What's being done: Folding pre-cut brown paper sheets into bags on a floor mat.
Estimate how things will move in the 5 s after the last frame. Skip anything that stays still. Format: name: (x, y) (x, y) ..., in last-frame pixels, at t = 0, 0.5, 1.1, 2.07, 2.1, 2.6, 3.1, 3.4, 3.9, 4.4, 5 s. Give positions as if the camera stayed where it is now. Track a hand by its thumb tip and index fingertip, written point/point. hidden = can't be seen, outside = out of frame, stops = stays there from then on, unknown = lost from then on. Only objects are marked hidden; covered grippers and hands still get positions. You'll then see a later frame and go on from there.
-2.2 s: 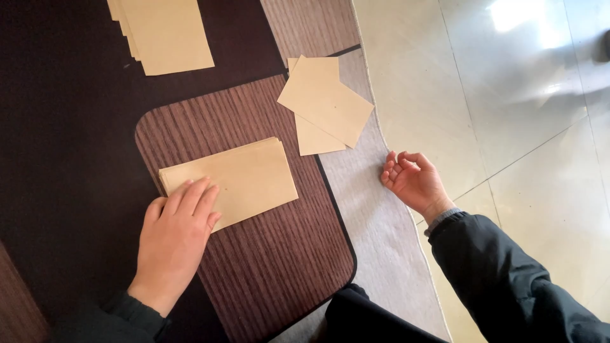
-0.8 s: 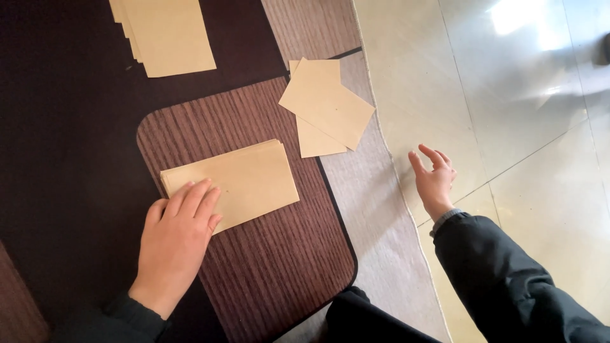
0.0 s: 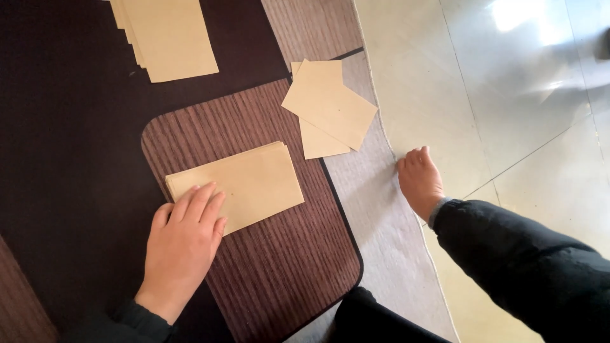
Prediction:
brown paper sheet: (329, 105) (329, 105) (335, 110) (360, 59) (354, 63) (166, 229) (140, 242) (142, 251) (152, 257) (174, 264) (92, 219)
left hand: (224, 219)/(220, 191) (220, 217)/(218, 190) (218, 224)/(224, 200) (255, 245)/(258, 217) (258, 246)/(259, 213) (232, 253)/(234, 236) (230, 277)/(230, 249) (229, 281)/(230, 254) (230, 283)/(225, 253) (234, 283)/(231, 257) (182, 251)/(179, 231)
right hand: (415, 175)/(414, 158) (432, 181)/(420, 181) (360, 134)/(375, 108) (372, 121)/(372, 112) (373, 124)/(372, 113) (293, 238)/(311, 179) (271, 257)/(269, 265) (266, 262)/(265, 268) (266, 261)/(263, 266) (268, 256)/(265, 261) (299, 256)/(287, 273)

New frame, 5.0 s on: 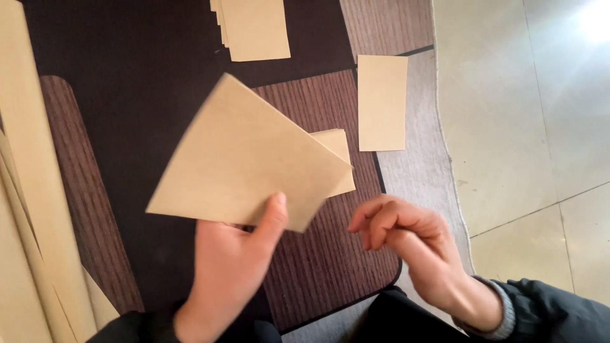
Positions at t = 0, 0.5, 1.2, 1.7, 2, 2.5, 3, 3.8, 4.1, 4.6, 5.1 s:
brown paper sheet: (246, 157) (302, 276) (308, 181) (308, 171) (306, 172) (306, 172) (306, 172) hidden hidden hidden hidden
brown paper sheet: (382, 103) (382, 103) (382, 103) (382, 103) (382, 103) (386, 114) (344, 147) (306, 159) (302, 158) (305, 165) (314, 174)
brown paper sheet: (255, 28) (255, 28) (255, 28) (255, 28) (255, 28) (255, 28) (255, 28) (255, 28) (255, 28) (255, 28) outside
left hand: (284, 210)/(278, 194) (321, 244)/(319, 187) (256, 196)/(260, 191) (254, 178)/(247, 162) (258, 194)/(243, 160) (267, 209)/(262, 180) (284, 214)/(294, 189) (288, 188)/(292, 162) (288, 187)/(290, 162) (289, 165)/(295, 149) (258, 52)/(267, 28)
right hand: (383, 237)/(373, 249) (381, 168)/(355, 200) (362, 179)/(368, 164) (359, 166)/(370, 150) (391, 142)/(406, 131) (387, 150)/(407, 146) (398, 135)/(394, 124) (349, 162)/(357, 125) (331, 179)/(327, 151) (331, 186)/(325, 155) (339, 188)/(324, 161)

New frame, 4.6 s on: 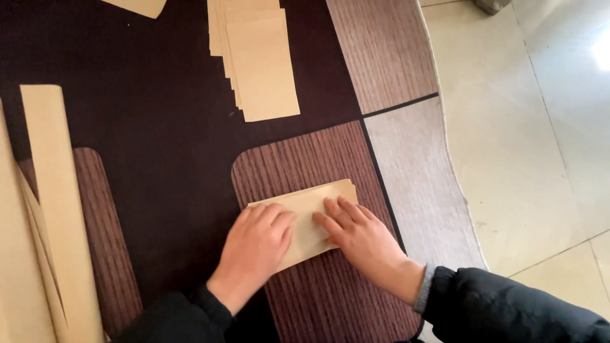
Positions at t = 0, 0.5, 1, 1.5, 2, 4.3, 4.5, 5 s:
brown paper sheet: (303, 224) (312, 233) (312, 233) (312, 233) hidden hidden hidden hidden
brown paper sheet: (263, 66) (266, 65) (275, 86) (291, 197) (315, 226) hidden (392, 285) (392, 285)
brown paper sheet: hidden hidden hidden (267, 65) (267, 65) hidden (316, 107) (316, 206)
left hand: (287, 227)/(291, 211) (254, 123)/(261, 102) (261, 136)/(260, 138) (255, 235)/(261, 220) (269, 258)/(260, 236) unknown
right hand: (331, 241)/(323, 211) (340, 242)/(323, 216) (335, 240)/(323, 215) (368, 186)/(353, 188) (367, 229)/(367, 218) (399, 228)/(394, 212) (434, 206)/(423, 196) (382, 211)/(370, 210)

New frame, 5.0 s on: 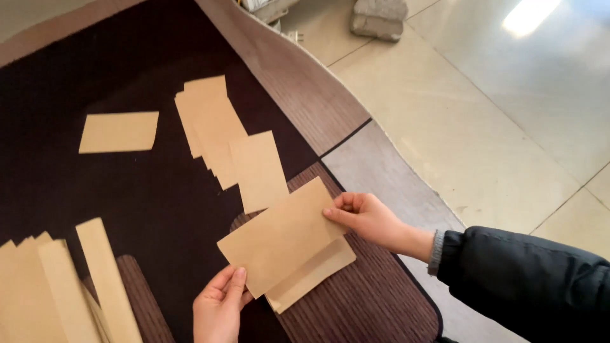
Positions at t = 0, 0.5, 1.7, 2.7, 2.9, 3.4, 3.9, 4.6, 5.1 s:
brown paper sheet: (281, 236) (291, 259) (298, 271) hidden hidden hidden hidden hidden hidden
brown paper sheet: (259, 171) (259, 171) (252, 179) (287, 254) (289, 255) (290, 252) (302, 252) stops
brown paper sheet: (219, 143) (219, 143) (219, 143) (219, 143) (219, 143) (219, 143) (219, 143) (220, 139) (233, 157)
left hand: (239, 275)/(244, 266) (254, 285)/(250, 281) (258, 216)/(258, 210) (256, 278)/(264, 276) (255, 281)/(252, 271) (259, 286)/(241, 270) (219, 204)/(221, 191) (230, 187)/(231, 184) (236, 190)/(229, 196)
right hand: (329, 217)/(323, 220) (327, 247)/(334, 233) (355, 231)/(353, 199) (335, 224)/(330, 220) (332, 254)/(331, 215) (338, 275)/(336, 221) (346, 286)/(339, 217) (356, 255)/(344, 224) (357, 278)/(349, 221)

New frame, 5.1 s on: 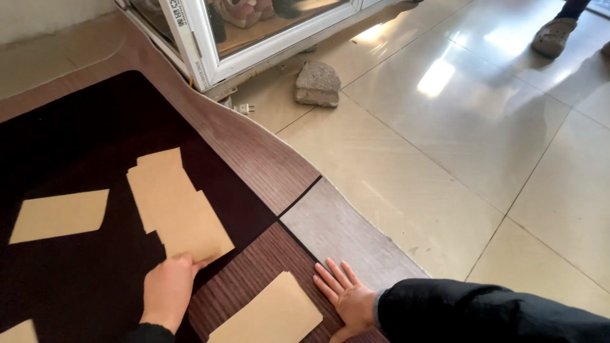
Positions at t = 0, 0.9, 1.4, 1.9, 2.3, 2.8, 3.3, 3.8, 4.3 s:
brown paper sheet: (191, 233) (241, 322) (254, 320) (260, 313) (264, 315) (262, 335) (251, 338) stops
brown paper sheet: hidden (192, 237) (192, 237) (192, 237) (192, 237) (192, 237) (192, 237) (185, 242) (195, 259)
left hand: (197, 266)/(190, 273) outside/(214, 342) outside outside/(236, 296) outside/(239, 298) outside/(239, 305) outside/(215, 289) (202, 282)/(194, 260) (191, 287)/(199, 274)
right hand: (330, 340)/(316, 278) (287, 277)/(278, 282) (307, 303)/(302, 283) outside/(288, 273) (304, 342)/(274, 279) outside/(253, 298) (289, 334)/(264, 251) (301, 276)/(295, 235) (276, 245)/(271, 231)

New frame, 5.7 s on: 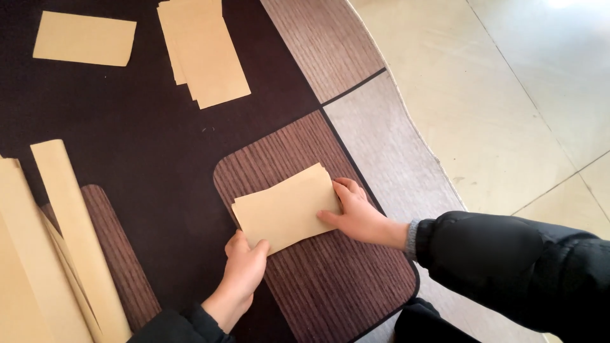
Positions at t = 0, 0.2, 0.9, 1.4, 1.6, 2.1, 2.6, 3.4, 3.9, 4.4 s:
brown paper sheet: (287, 210) (288, 209) (294, 216) (294, 218) (293, 217) (289, 216) (291, 216) (290, 213) (293, 220) (293, 220)
stack of brown paper sheets: (287, 211) (288, 210) (294, 217) (294, 219) (293, 218) (289, 217) (291, 216) (290, 214) (293, 221) (293, 221)
left hand: (261, 248)/(259, 237) (272, 242)/(229, 213) (286, 259)/(272, 185) (284, 259)/(271, 188) (291, 268)/(268, 193) (275, 247)/(280, 224) (273, 246)/(279, 222) (260, 244)/(260, 232) (214, 183)/(199, 159) (213, 101)/(215, 87)
right hand: (324, 216)/(333, 187) (321, 233)/(332, 166) (337, 234)/(297, 180) (338, 234)/(300, 180) (337, 254)/(303, 179) (328, 224)/(315, 213) (329, 221)/(319, 209) (334, 208)/(330, 186) (353, 175)/(356, 144) (348, 181)/(353, 144)

